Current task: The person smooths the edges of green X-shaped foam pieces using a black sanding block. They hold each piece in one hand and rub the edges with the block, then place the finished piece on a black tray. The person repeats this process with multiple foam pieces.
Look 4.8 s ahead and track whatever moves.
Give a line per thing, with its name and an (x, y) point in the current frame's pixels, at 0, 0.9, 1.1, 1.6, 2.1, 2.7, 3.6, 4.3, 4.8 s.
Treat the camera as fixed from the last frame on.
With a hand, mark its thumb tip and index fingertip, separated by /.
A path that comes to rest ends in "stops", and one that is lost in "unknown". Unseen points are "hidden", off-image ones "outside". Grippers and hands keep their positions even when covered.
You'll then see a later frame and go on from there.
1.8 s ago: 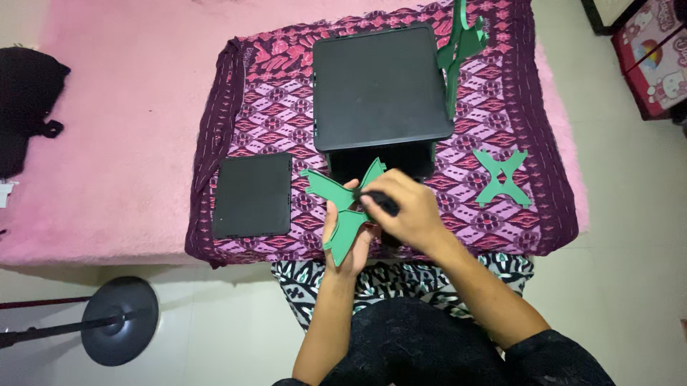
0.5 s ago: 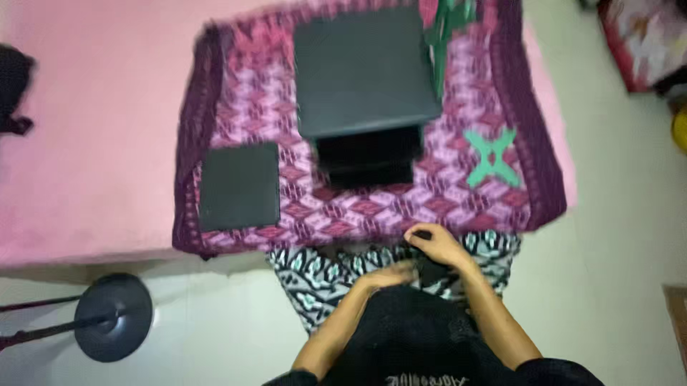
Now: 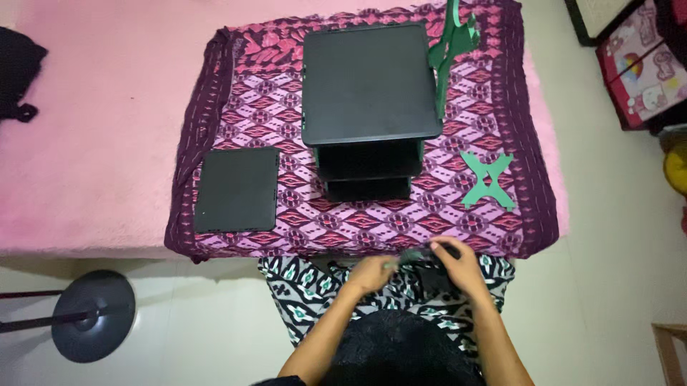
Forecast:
green X-shaped piece: (408, 257) (361, 196) (355, 190) (360, 225) (351, 207) (349, 214) (349, 219) (351, 224) (346, 204)
black cloth-like sanding pad: (444, 257) (430, 216) (424, 226) (435, 183) (359, 253) (378, 201) (382, 204) (381, 188) (355, 247)
left hand: (408, 262)/(409, 251) (326, 203)/(373, 184) (321, 205)/(344, 166) (370, 255)/(359, 198) (340, 205)/(338, 190) (371, 231)/(342, 197) (367, 238)/(345, 203) (368, 244)/(346, 206) (323, 198)/(330, 188)
right hand: (420, 234)/(418, 229) (411, 202)/(409, 204) (404, 210)/(401, 214) (415, 173)/(415, 169) (359, 261)/(343, 242) (364, 205)/(358, 192) (372, 209)/(368, 199) (366, 190)/(365, 179) (341, 251)/(340, 241)

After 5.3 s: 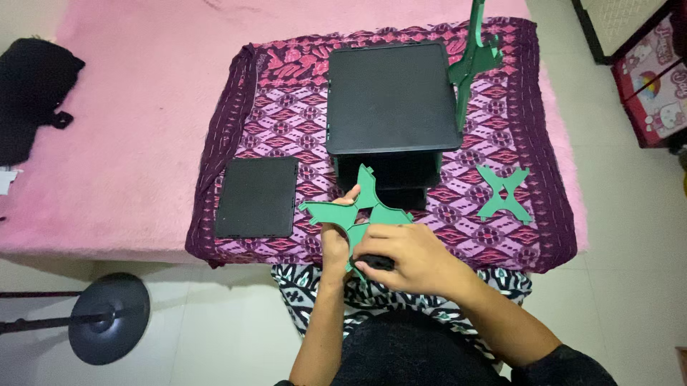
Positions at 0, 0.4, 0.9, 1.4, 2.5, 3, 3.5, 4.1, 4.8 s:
green X-shaped piece: (362, 216) (363, 219) (345, 210) (370, 210) (365, 217) (366, 220) (363, 212) stops
black cloth-like sanding pad: (375, 262) (399, 212) (430, 222) (429, 256) (366, 210) (360, 196) (375, 190) (372, 209) (371, 212)
left hand: (370, 223)/(353, 202) (382, 236)/(356, 205) (361, 254)/(331, 184) (290, 273)/(361, 190) (344, 208)/(364, 188) (352, 203)/(371, 192) (349, 203)/(364, 183) (336, 210)/(344, 180) (339, 206)/(346, 181)
right hand: (361, 267)/(362, 257) (383, 214)/(384, 204) (413, 211)/(412, 190) (413, 235)/(408, 231) (369, 222)/(354, 200) (362, 207)/(352, 185) (375, 198)/(367, 178) (373, 213)/(360, 197) (370, 219)/(358, 200)

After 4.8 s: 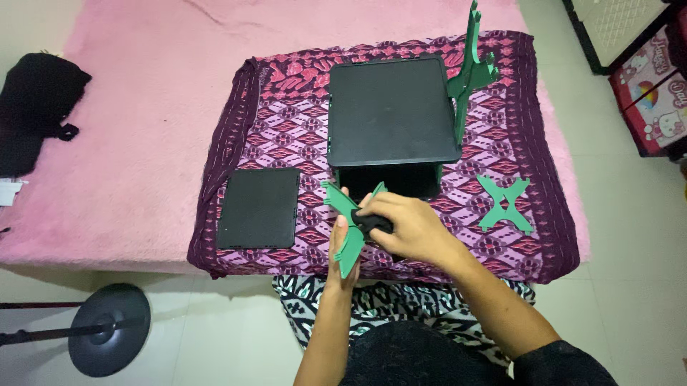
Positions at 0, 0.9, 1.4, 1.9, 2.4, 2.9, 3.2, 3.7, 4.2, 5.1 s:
green X-shaped piece: (361, 223) (362, 211) (352, 211) (352, 212) (353, 213) (360, 213) (363, 213) (362, 217) (365, 224) (353, 214)
black cloth-like sanding pad: (372, 223) (388, 223) (405, 230) (399, 244) hidden hidden hidden (364, 208) (363, 202) (396, 245)
left hand: (341, 217)/(347, 192) (331, 206)/(339, 180) (319, 210)/(334, 182) (320, 210)/(333, 181) (319, 209)/(335, 180) (327, 207)/(340, 177) (330, 211)/(344, 178) (340, 214)/(354, 192) (351, 213)/(373, 200) (322, 210)/(338, 185)
right hand: (371, 230)/(359, 211) (388, 234)/(376, 212) (402, 236)/(392, 219) (396, 254)/(380, 231) (470, 344)/(452, 310) (421, 346)/(403, 324) (397, 294)/(384, 271) (364, 219)/(352, 199) (361, 208)/(351, 189) (393, 253)/(382, 232)

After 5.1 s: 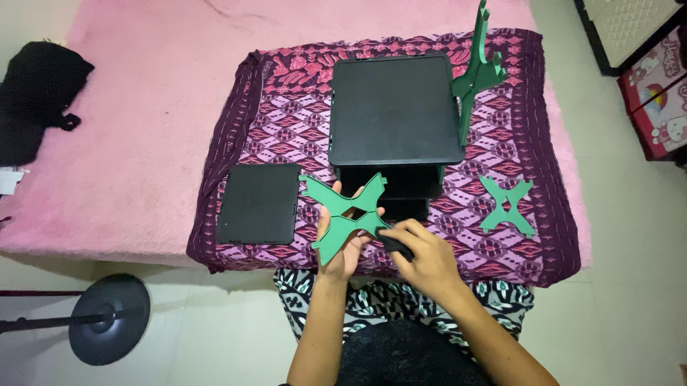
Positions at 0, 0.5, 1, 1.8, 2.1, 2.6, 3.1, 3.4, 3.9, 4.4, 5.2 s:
green X-shaped piece: (353, 213) (367, 217) (368, 219) (388, 234) (375, 225) (380, 228) (366, 221) (368, 224) (369, 222) (362, 218) (385, 229)
black cloth-like sanding pad: (395, 246) (395, 235) (393, 241) (394, 212) (386, 229) (387, 212) (378, 236) (391, 247) (401, 248) (411, 245) (399, 229)
left hand: (322, 208)/(339, 183) (337, 213)/(354, 187) (337, 212)/(355, 186) (376, 223)/(397, 214) (356, 217)/(368, 195) (368, 222)/(387, 214) (349, 215)/(362, 192) (339, 215)/(354, 190) (342, 216)/(353, 190) (336, 213)/(346, 188) (363, 219)/(377, 198)
right hand: (392, 253)/(382, 232) (393, 240)/(385, 222) (391, 245)/(384, 228) (391, 217)/(383, 197) (383, 235)/(374, 219) (381, 215)/(375, 199) (374, 242)/(366, 223) (389, 253)/(379, 235) (396, 251)/(390, 236) (407, 249)/(401, 234) (395, 233)/(390, 216)

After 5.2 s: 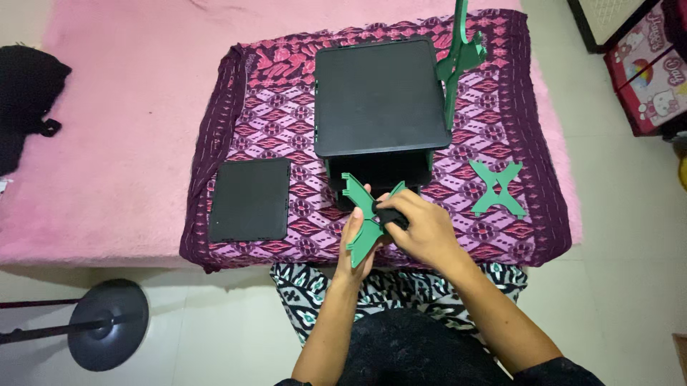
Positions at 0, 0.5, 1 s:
black cloth-like sanding pad: (391, 217) (377, 216) (388, 201)
left hand: (355, 209)/(368, 187) (354, 210)/(369, 191) (371, 215)/(390, 216)
right hand: (387, 221)/(380, 204) (373, 219)/(365, 202) (384, 205)/(379, 187)

